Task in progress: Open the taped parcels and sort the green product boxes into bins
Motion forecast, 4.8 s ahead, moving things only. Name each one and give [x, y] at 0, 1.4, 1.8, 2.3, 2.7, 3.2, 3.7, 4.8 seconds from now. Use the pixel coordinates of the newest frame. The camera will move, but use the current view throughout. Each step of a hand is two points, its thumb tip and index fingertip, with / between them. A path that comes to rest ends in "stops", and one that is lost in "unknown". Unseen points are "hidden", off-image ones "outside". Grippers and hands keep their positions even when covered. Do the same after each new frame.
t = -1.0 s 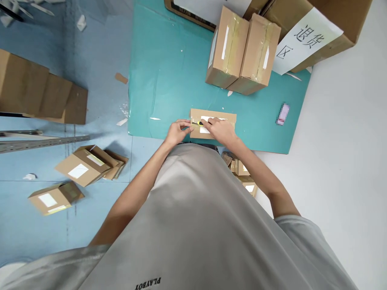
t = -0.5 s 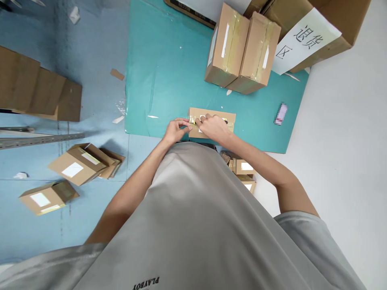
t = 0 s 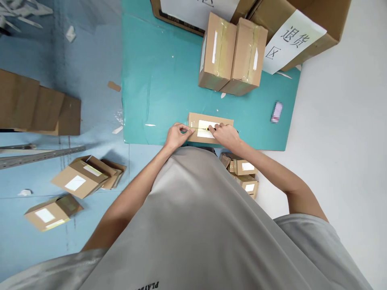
yellow and black utility knife: [210, 129] [241, 129] [239, 128] [209, 136] [206, 135] [217, 148] [236, 138] [233, 136]
left hand: [192, 130]/[189, 131] [194, 127]/[190, 128] [206, 118]/[204, 112] [208, 122]/[204, 115] [209, 120]/[204, 114] [205, 119]/[203, 114] [220, 126]/[225, 121] [228, 138]/[235, 134]
right hand: [217, 131]/[212, 128] [234, 128]/[235, 133] [235, 129]/[236, 129] [210, 142]/[210, 128] [208, 141]/[209, 127] [220, 150]/[222, 138] [233, 139]/[239, 131] [233, 143]/[236, 135]

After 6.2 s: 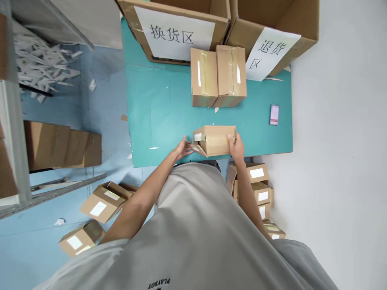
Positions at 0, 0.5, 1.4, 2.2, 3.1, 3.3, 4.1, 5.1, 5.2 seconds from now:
small taped cardboard parcel: [215, 141] [189, 138] [186, 140] [179, 146] [170, 153] stops
green product box: hidden [190, 141] [190, 141] [190, 141] [194, 140] [189, 139] [195, 136] [189, 122] [188, 121]
left hand: [187, 133]/[194, 140] [168, 139]/[165, 134] [177, 158]/[176, 137] [170, 156]/[165, 146] [181, 144]/[184, 138] [180, 144]/[183, 144] [177, 147]/[174, 141] [175, 142]/[181, 131] [173, 141]/[178, 130]
right hand: [229, 134]/[231, 131] [214, 133]/[210, 136] [204, 117]/[206, 122] [203, 139]/[205, 133] [203, 140]/[198, 136] [197, 144]/[192, 133] [210, 142]/[206, 130] [187, 140]/[186, 132] [185, 140]/[185, 133]

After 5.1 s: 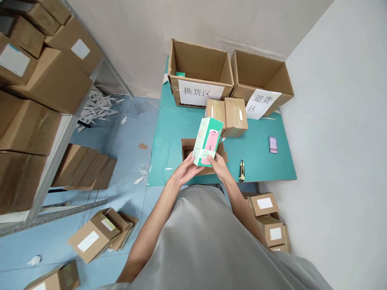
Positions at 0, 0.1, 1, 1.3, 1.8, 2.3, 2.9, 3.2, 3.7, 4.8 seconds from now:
green product box: [207, 143] [207, 143] [209, 144] [207, 144] [208, 146] [208, 145] [206, 145] [209, 146] [210, 145] [208, 151]
left hand: [197, 157]/[200, 151] [195, 156]/[198, 149] [200, 162]/[197, 157] [204, 164]/[195, 156] [201, 163]/[196, 158] [204, 163]/[196, 156] [205, 163]/[198, 157] [204, 162]/[199, 159] [210, 167]/[198, 157] [204, 169]/[197, 166]
right hand: [206, 155]/[204, 151] [205, 155]/[203, 152] [208, 154]/[216, 145] [205, 154]/[214, 144] [209, 152]/[215, 145] [205, 152]/[216, 143] [206, 152]/[216, 142] [209, 151]/[217, 143] [205, 152]/[221, 139] [210, 156]/[214, 147]

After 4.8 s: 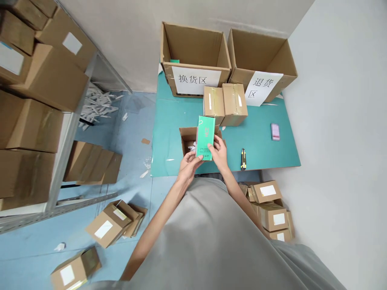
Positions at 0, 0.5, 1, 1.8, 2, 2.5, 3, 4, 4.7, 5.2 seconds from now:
green product box: [205, 138] [207, 138] [205, 136] [208, 131] [208, 131] [209, 129] [199, 140] [206, 132] [204, 137] [213, 125]
left hand: [202, 156]/[195, 154] [202, 155]/[199, 153] [206, 156]/[196, 148] [210, 155]/[199, 148] [198, 146]/[194, 149] [188, 135]/[191, 140] unknown
right hand: [207, 143]/[211, 134] [209, 141]/[215, 132] [204, 139]/[217, 125] [209, 128]/[223, 117] [210, 129]/[222, 115] [211, 132]/[218, 124] [197, 166]/[197, 167] unknown

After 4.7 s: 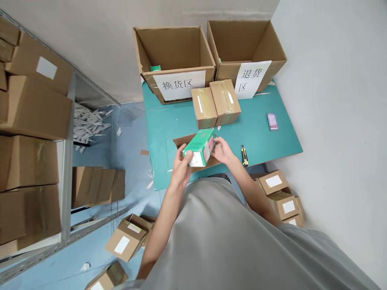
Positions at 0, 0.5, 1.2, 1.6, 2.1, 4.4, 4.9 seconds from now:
small taped cardboard parcel: [197, 155] [197, 155] [197, 155] [197, 155] [197, 155] [196, 163] [114, 261]
green product box: [200, 147] [206, 137] [206, 112] [176, 56] [155, 48] [152, 62] [152, 62]
left hand: [190, 150]/[188, 145] [210, 155]/[193, 142] [207, 127]/[198, 116] [184, 78]/[174, 65] [160, 58]/[154, 50] [166, 175]/[169, 173] unknown
right hand: [213, 138]/[212, 139] [215, 121]/[210, 129] [209, 122]/[212, 120] [181, 72]/[187, 69] [154, 59]/[157, 52] unknown

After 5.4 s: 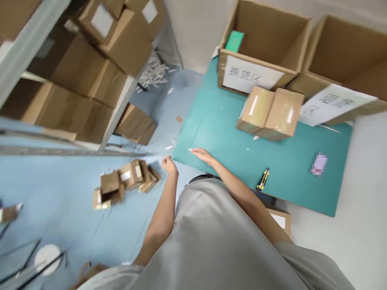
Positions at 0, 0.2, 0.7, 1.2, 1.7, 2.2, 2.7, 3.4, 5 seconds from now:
larger taped cardboard parcel: [282, 114] [282, 114] [282, 113] [259, 143] [234, 149] [226, 148] [230, 141] [228, 147] [226, 155]
left hand: [172, 152]/[175, 153] [211, 132]/[212, 132] [269, 129]/[269, 120] [234, 143]/[237, 136] [205, 163]/[209, 157] [203, 160]/[204, 152] [205, 153]/[205, 147] [205, 150]/[206, 143] [200, 157]/[201, 159]
right hand: [191, 152]/[189, 151] [220, 141]/[220, 137] [284, 128]/[294, 129] [243, 162]/[257, 157] [256, 166]/[260, 159] [243, 169]/[245, 162] [247, 164]/[247, 159] [251, 165]/[251, 159] [243, 173]/[240, 172]

